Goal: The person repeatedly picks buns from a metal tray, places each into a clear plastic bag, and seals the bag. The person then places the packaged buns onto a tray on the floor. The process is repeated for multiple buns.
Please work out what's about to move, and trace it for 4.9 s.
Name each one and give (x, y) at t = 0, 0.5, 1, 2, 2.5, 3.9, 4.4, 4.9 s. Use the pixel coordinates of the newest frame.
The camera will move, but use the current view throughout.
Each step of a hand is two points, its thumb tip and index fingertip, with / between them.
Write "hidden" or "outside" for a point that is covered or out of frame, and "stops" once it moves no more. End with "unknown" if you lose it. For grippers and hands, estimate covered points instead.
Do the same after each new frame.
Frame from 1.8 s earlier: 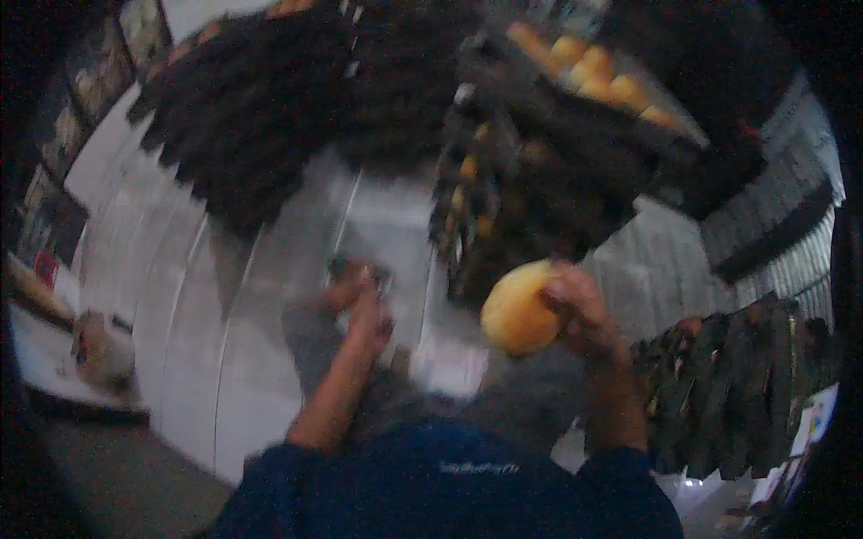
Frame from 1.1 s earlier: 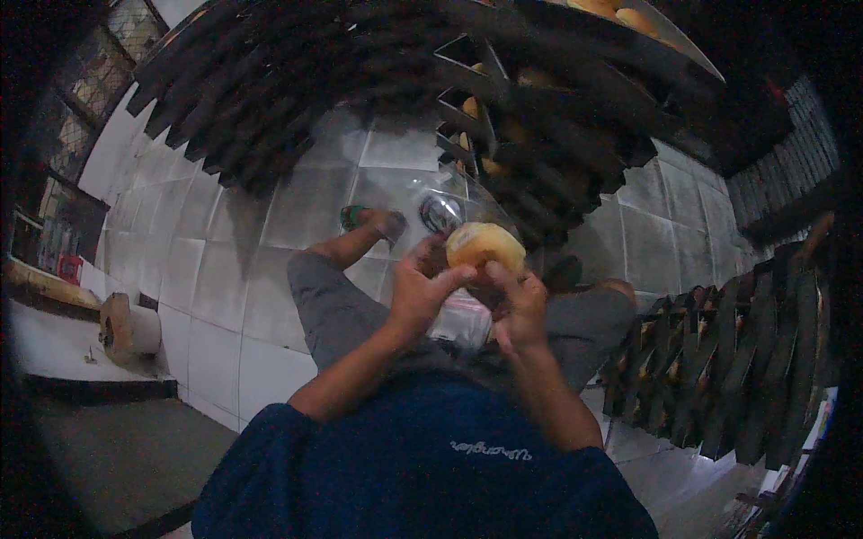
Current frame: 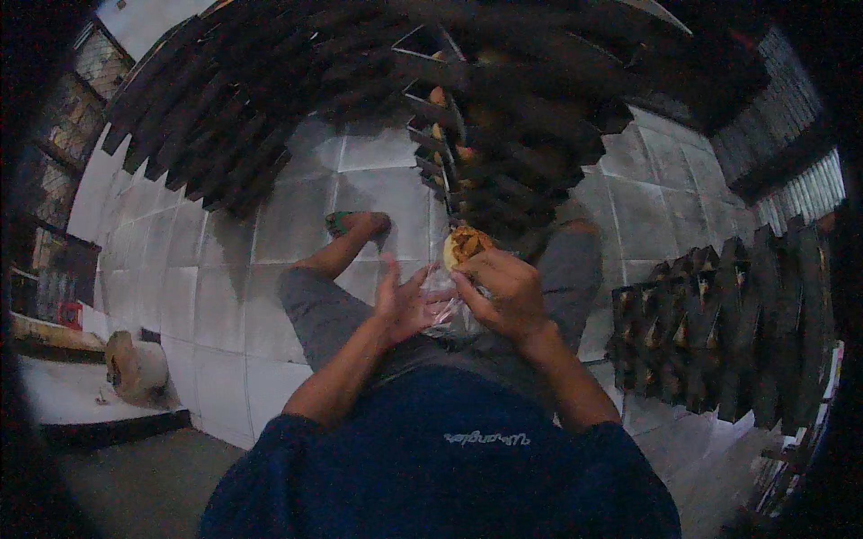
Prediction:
round golden bun: (467, 251) (483, 257) (505, 273) (579, 259) (572, 305) outside stops
round golden bun: outside outside outside outside outside outside (557, 8) (576, 62)
clear plastic bag with logo: (460, 267) (486, 263) (499, 298) (576, 253) (565, 309) outside stops
clear plastic bag with logo: hidden hidden hidden hidden hidden (372, 229) (387, 255) (360, 252)
left hand: (395, 259)/(446, 269) (414, 239)/(493, 242) (450, 238)/(528, 255) (522, 232)/(519, 238) (511, 322)/(501, 315) (405, 250)/(412, 246) (382, 267)/(375, 266) (371, 249)/(372, 249)
right hand: (466, 281)/(469, 272) (451, 332)/(456, 318) (567, 305)/(582, 263) (599, 276)/(596, 282) (588, 330)/(594, 330) (439, 242)/(441, 240) outside (597, 55)/(566, 38)

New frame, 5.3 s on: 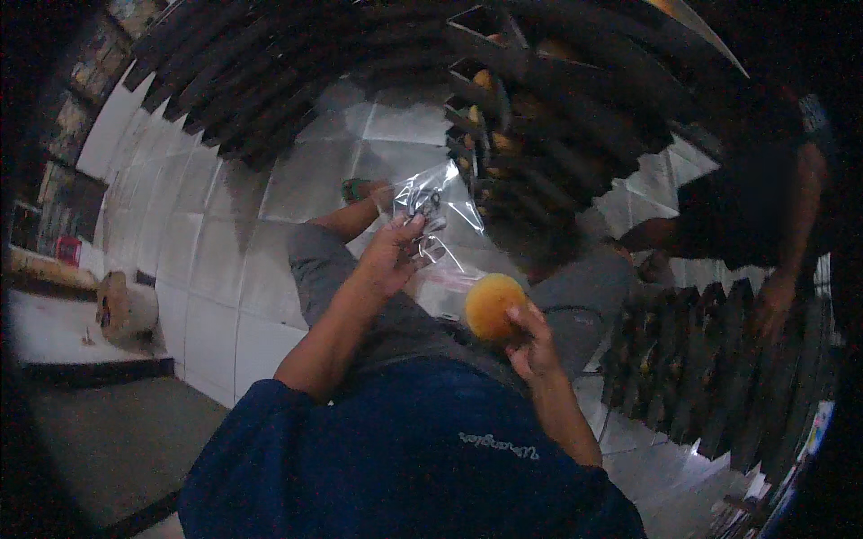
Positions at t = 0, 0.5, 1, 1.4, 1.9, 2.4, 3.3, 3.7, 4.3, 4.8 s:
round golden bun: (495, 307) (507, 287) (499, 235) (505, 244) (488, 285) (475, 281) (446, 228) (490, 234) (497, 250) (508, 246)
clear plastic bag with logo: (431, 212) (409, 188) (428, 186) (449, 195) (437, 192) (440, 189) (443, 206) (486, 240) (490, 264) (506, 264)
left hand: (417, 214)/(422, 221) (395, 190)/(410, 212) (418, 204)/(440, 207) (451, 216)/(462, 217) (407, 188)/(424, 203) (400, 185)/(438, 211) (401, 203)/(456, 200) (482, 257)/(484, 240) (455, 207)/(511, 220) (482, 195)/(528, 210)
right hand: (513, 312)/(501, 294) (485, 312)/(517, 265) (497, 243)/(515, 218) (493, 252)/(502, 234) (498, 292)/(497, 278) (465, 314)/(498, 269) (434, 281)/(446, 244) (505, 237)/(511, 231) (529, 270)/(531, 263) (482, 399)/(488, 380)

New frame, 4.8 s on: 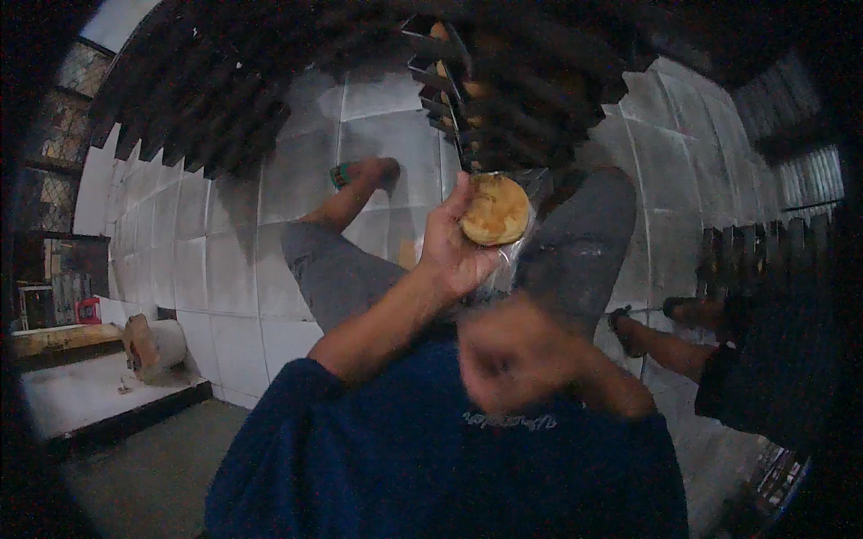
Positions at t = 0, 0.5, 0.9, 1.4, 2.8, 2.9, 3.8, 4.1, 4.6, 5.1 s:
round golden bun: (494, 210) (570, 271) (560, 277) (571, 261) outside outside outside outside hidden hidden
round golden bun: hidden hidden hidden hidden hidden hidden outside outside (589, 105) (506, 199)
clear plastic bag with logo: (496, 229) (569, 264) (561, 272) (574, 252) outside outside outside outside hidden hidden
clear plastic bag with logo: hidden hidden hidden hidden hidden hidden (371, 196) (391, 198) (393, 161) (461, 145)
left hand: (445, 166)/(502, 170) (558, 240)/(549, 232) (552, 228)/(549, 231) (547, 197)/(544, 211) (440, 278)/(442, 259) (437, 276)/(437, 260) (378, 207)/(371, 205) (392, 208)/(392, 204) (384, 177)/(395, 187) (447, 192)/(443, 178)
right hand: (475, 390)/(478, 370) (598, 264)/(599, 254) (603, 243)/(593, 246) (631, 243)/(621, 242) unknown

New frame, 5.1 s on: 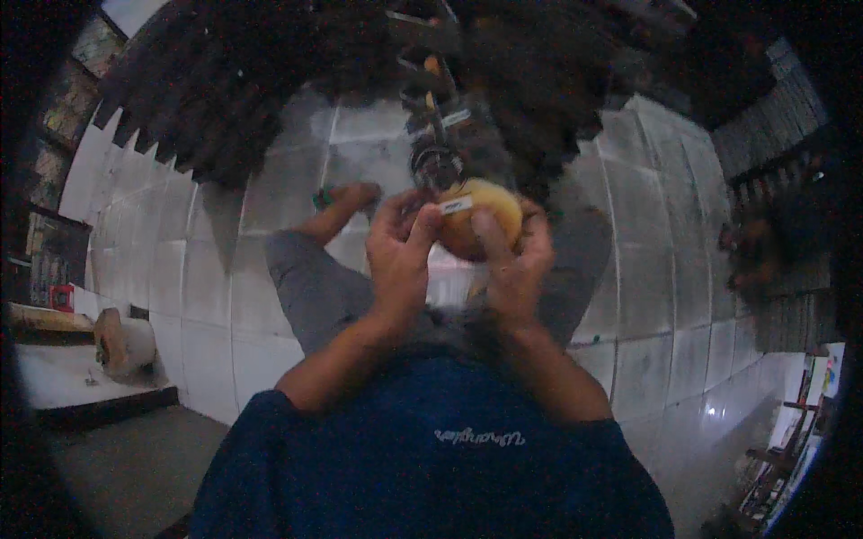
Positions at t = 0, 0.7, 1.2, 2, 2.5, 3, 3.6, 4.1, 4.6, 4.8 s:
round golden bun: (479, 218) (442, 254) (462, 219) (438, 261) (466, 249) (474, 233) (480, 226) (553, 304) (534, 293) (540, 284)
clear plastic bag with logo: (442, 164) (422, 185) (432, 174) (437, 242) (462, 253) (476, 242) (480, 236) (548, 306) (535, 288) (540, 276)
left hand: (426, 203)/(423, 194) (407, 191)/(422, 213) (466, 243)/(440, 202) (446, 267)/(451, 245) (416, 224)/(468, 246) (424, 197)/(490, 209) (446, 186)/(492, 205) (500, 218)/(558, 243) (537, 246)/(532, 249) (517, 224)/(515, 231)
right hand: (481, 221)/(487, 201) (432, 275)/(457, 222) (495, 217)/(478, 202) (456, 250)/(463, 232) (454, 266)/(463, 259) (440, 307)/(452, 298) (445, 293)/(455, 279) (564, 288)/(583, 265) (574, 261)/(570, 262) (601, 258)/(597, 265)

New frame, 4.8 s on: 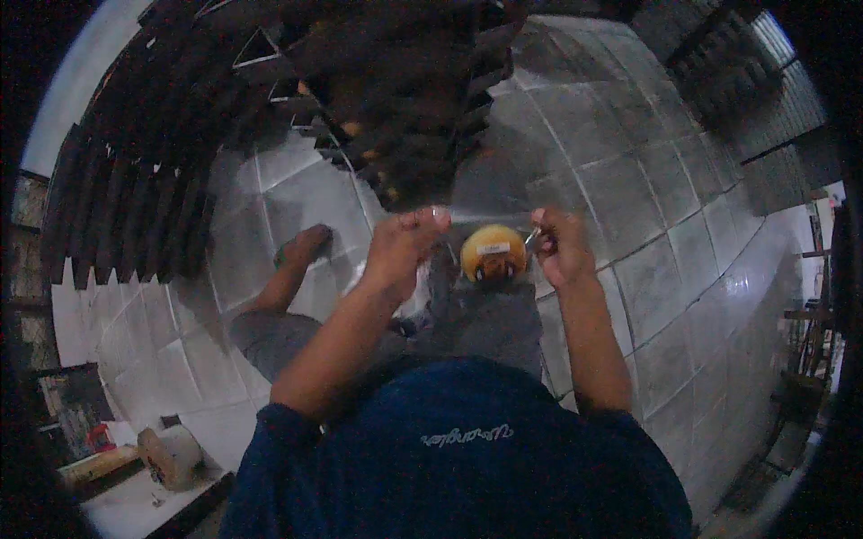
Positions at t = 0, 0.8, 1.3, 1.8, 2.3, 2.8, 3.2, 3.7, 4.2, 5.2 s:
round golden bun: (494, 256) (488, 280) outside outside outside outside hidden hidden hidden hidden
round golden bun: hidden hidden outside outside outside outside (264, 209) (349, 235) (370, 270) (378, 276)
clear plastic bag with logo: (492, 248) (488, 280) outside outside outside outside hidden hidden hidden hidden
clear plastic bag with logo: hidden hidden hidden (344, 255) (311, 258) (331, 243) (275, 230) (263, 228) (316, 240) (375, 269)
left hand: (437, 214)/(440, 220) (454, 289)/(448, 278) (378, 315)/(373, 290) (428, 333)/(414, 324) (315, 270)/(318, 270) (335, 258)/(334, 260) (268, 237)/(287, 238) (276, 253)/(309, 236) (314, 258)/(337, 246) (345, 274)/(384, 257)
right hand: (542, 209)/(541, 218) (484, 304)/(493, 275) unknown

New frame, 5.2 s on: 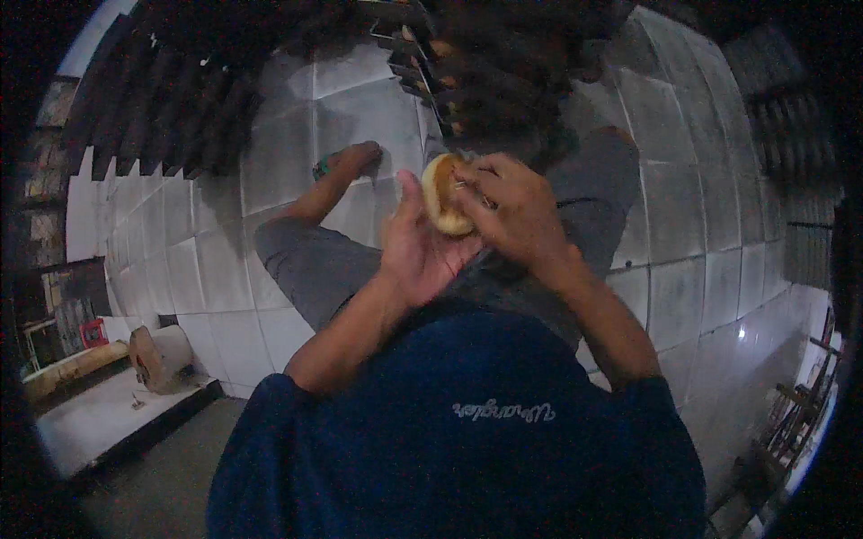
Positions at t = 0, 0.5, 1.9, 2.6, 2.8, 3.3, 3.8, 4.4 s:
round golden bun: (452, 194) (442, 186) (581, 213) (565, 183) (564, 208) (542, 247) hidden hidden
clear plastic bag with logo: (448, 186) (447, 199) (570, 219) (561, 177) (560, 209) (542, 249) hidden hidden
left hand: (412, 183)/(457, 177) (392, 185)/(440, 190) (518, 177)/(516, 174) (523, 141)/(517, 143) (508, 199)/(502, 200) (512, 254)/(503, 249) (408, 237)/(410, 212) (464, 261)/(456, 246)
right hand: (456, 207)/(456, 181) (460, 203)/(463, 179) (580, 233)/(586, 213) (613, 175)/(616, 186) (600, 233)/(606, 239) (597, 253)/(601, 243) unknown

